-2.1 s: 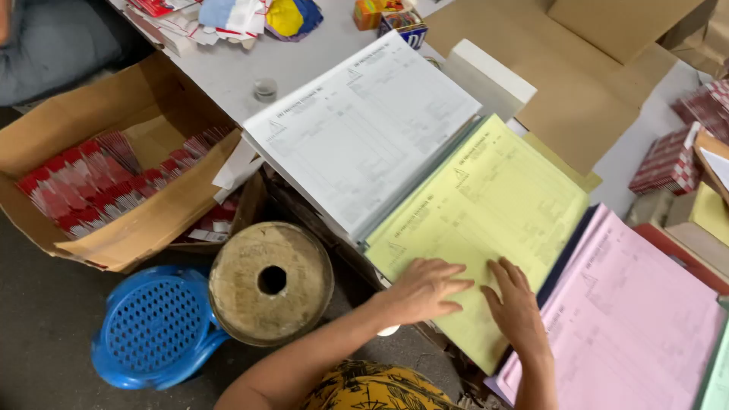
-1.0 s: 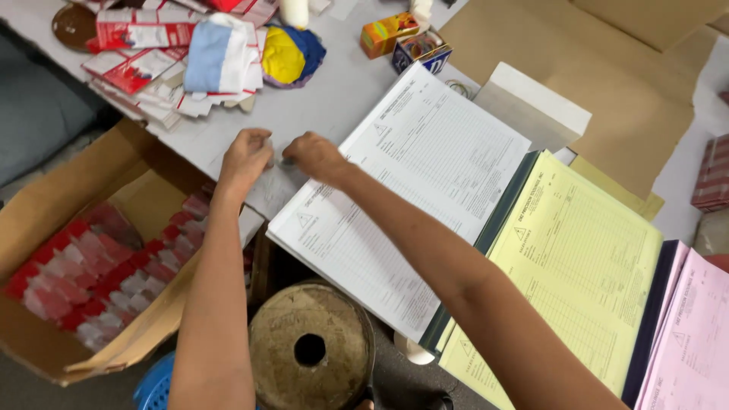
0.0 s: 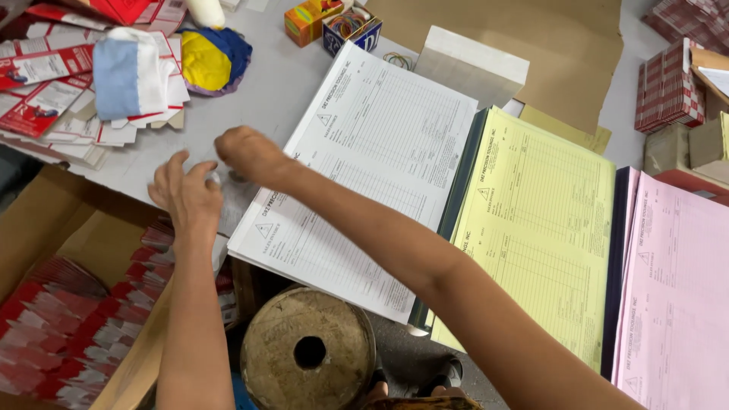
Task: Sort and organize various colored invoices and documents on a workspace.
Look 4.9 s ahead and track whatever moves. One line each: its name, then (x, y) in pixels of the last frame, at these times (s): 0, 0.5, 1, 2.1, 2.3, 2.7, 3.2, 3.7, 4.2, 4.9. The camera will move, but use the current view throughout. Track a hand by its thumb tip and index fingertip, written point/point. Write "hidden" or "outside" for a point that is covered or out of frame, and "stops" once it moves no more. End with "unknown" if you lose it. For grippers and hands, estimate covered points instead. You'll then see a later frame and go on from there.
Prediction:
white invoice sheet: (359, 171) (359, 171) (359, 171) (339, 185) (338, 183) (404, 187) (510, 252) (544, 268) (574, 222) (686, 333)
white invoice sheet: hidden hidden hidden hidden hidden (340, 258) (364, 222) (457, 239) (495, 288) (565, 233)
yellow invoice sheet: (530, 233) (530, 233) (530, 233) (530, 233) (530, 233) (530, 233) (530, 233) (452, 249) (512, 268) outside
yellow invoice sheet: hidden hidden hidden hidden hidden hidden hidden hidden (549, 408) (538, 277)
left hand: (211, 181)/(213, 169) (235, 182)/(229, 178) (224, 177)/(225, 182) (280, 333)/(279, 327) (310, 319)/(297, 324) (341, 350)/(350, 318) (298, 269)/(294, 257) (450, 300)/(479, 290) (486, 372)/(508, 371) (490, 329)/(476, 321)
right hand: (230, 163)/(227, 158) (430, 251)/(426, 252) (480, 270)/(473, 260) (322, 294)/(321, 291) (320, 289)/(328, 287) (480, 214)/(479, 209) (501, 389)/(510, 362) (508, 381)/(524, 380) (620, 319)/(614, 283) outside

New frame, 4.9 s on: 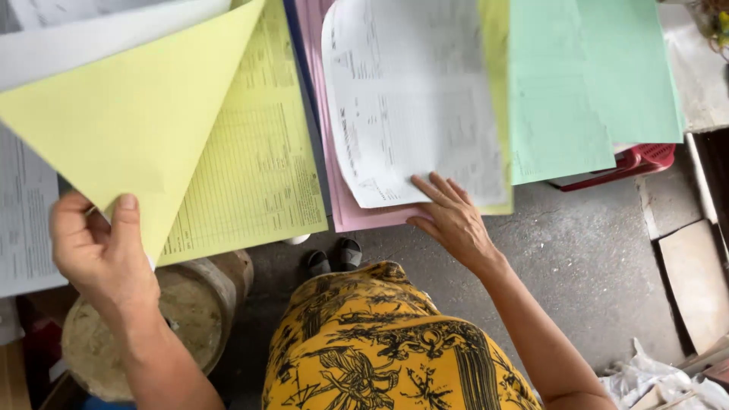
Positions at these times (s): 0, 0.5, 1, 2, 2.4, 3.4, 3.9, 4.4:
white invoice sheet: (412, 97) (418, 6) (628, 90) hidden hidden hidden hidden hidden
bundle of multicolored invoices: hidden hidden hidden (605, 85) (624, 85) (528, 91) hidden hidden
white invoice sheet: (91, 40) (246, 56) (381, 93) (456, 66) (492, 50) hidden hidden hidden
yellow invoice sheet: (142, 114) (198, 126) (301, 111) (384, 111) (417, 96) hidden hidden hidden
pink invoice sheet: (370, 214) (430, 94) hidden hidden hidden hidden hidden hidden
left hand: (133, 201)/(126, 200) (320, 167)/(336, 149) (432, 210)/(429, 208) (488, 168)/(519, 146) (511, 205)/(504, 199) (362, 145)/(371, 117) outside outside
right hand: (410, 222)/(417, 213) (479, 138)/(503, 93) (611, 153)/(597, 163) (629, 141)/(641, 118) (577, 165)/(556, 157) (539, 179)/(540, 173) unknown

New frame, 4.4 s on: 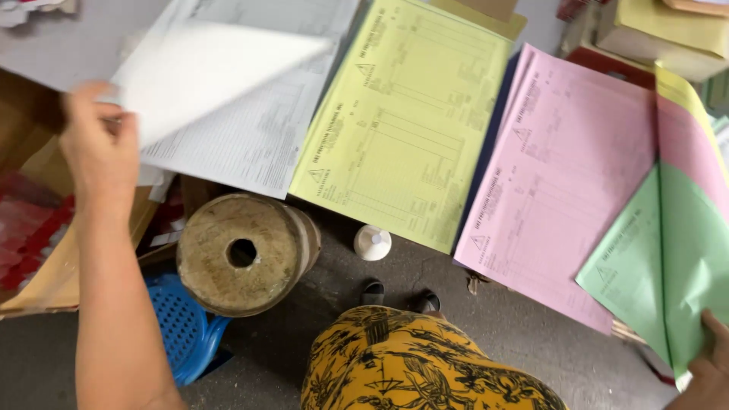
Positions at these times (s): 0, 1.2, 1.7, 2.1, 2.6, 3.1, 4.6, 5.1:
bundle of multicolored invoices: hidden (694, 240) (688, 243) (689, 247) outside hidden hidden hidden
white invoice sheet: (222, 80) (417, 111) (565, 171) (563, 183) (626, 161) outside hidden hidden
white invoice sheet: hidden (347, 162) (347, 162) (347, 162) hidden hidden (280, 130) (259, 119)
yellow invoice sheet: (404, 120) (387, 188) (399, 139) (419, 145) (503, 181) (496, 174) hidden hidden
pink invoice sheet: (558, 182) (558, 182) (558, 182) (616, 195) (555, 228) outside hidden hidden
green invoice sheet: hidden (611, 269) (605, 266) (608, 265) (617, 308) stops
left hand: (151, 122)/(141, 104) (351, 220)/(349, 217) (508, 273)/(524, 264) (505, 279)/(505, 272) (527, 239)/(511, 236) (635, 318)/(653, 316) (320, 184)/(323, 170) (219, 163)/(218, 157)

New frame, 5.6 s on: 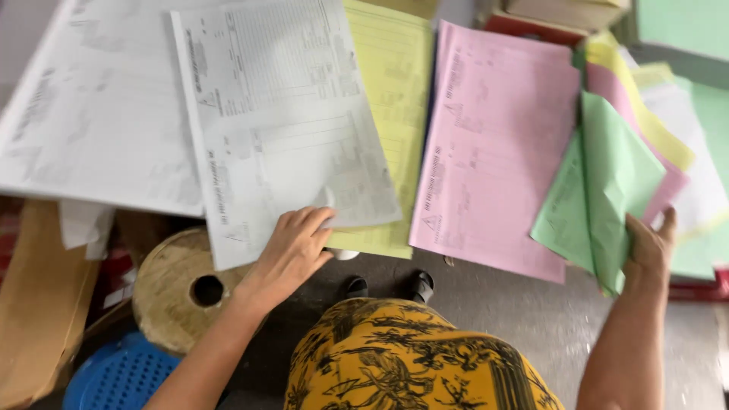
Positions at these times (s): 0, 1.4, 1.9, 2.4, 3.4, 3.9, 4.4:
bundle of multicolored invoices: (632, 165) (617, 169) (652, 182) outside (632, 169) (685, 138) (671, 163)
white invoice sheet: (285, 120) (488, 140) (517, 132) (705, 133) hidden hidden hidden
yellow invoice sheet: (393, 114) hidden (494, 191) (601, 125) hidden hidden hidden
pink invoice sheet: (496, 148) (567, 139) (522, 219) (629, 131) hidden hidden hidden
left hand: (323, 239)/(331, 227) (463, 250)/(464, 243) (461, 232)/(446, 235) (553, 222)/(600, 207) (616, 264)/(588, 247) (720, 196)/outside (510, 72)/(459, 67)
right hand: (624, 218)/(668, 203) (606, 207)/(616, 194) (708, 207)/(723, 187) outside (668, 254)/(664, 223) outside outside

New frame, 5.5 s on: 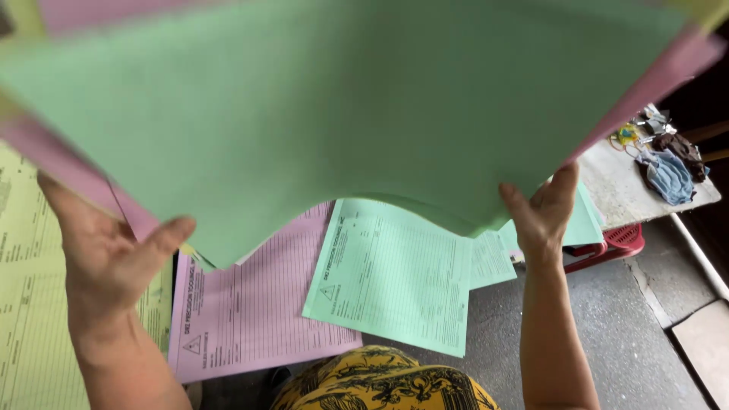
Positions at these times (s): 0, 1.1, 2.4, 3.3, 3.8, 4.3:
bundle of multicolored invoices: (353, 114) (328, 183) (520, 169) (506, 175) stops
left hand: (183, 212)/(137, 173) (167, 248)/(58, 198) (264, 273)/(238, 247) (259, 277)/(229, 252) stops
right hand: (506, 184)/(544, 154) (466, 199)/(474, 177) (555, 221)/(575, 221) unknown

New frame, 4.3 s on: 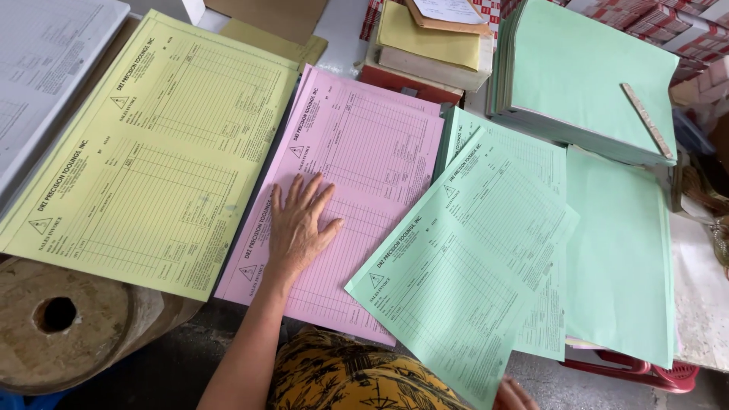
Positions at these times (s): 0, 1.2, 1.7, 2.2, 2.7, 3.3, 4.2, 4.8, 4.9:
white invoice sheet: (46, 74) (46, 74) (46, 74) outside (18, 104) (196, 170) (309, 191) (369, 202) (367, 211)
white invoice sheet: hidden hidden hidden hidden outside outside (65, 178) (127, 160) (137, 142)
yellow invoice sheet: (154, 154) (154, 154) (154, 154) (154, 154) (154, 154) (154, 154) (308, 177) (345, 276) hidden
left hand: (342, 223)/(330, 189) outside outside outside outside outside (102, 294)/(115, 271) (115, 269)/(114, 266) (99, 251)/(95, 254)

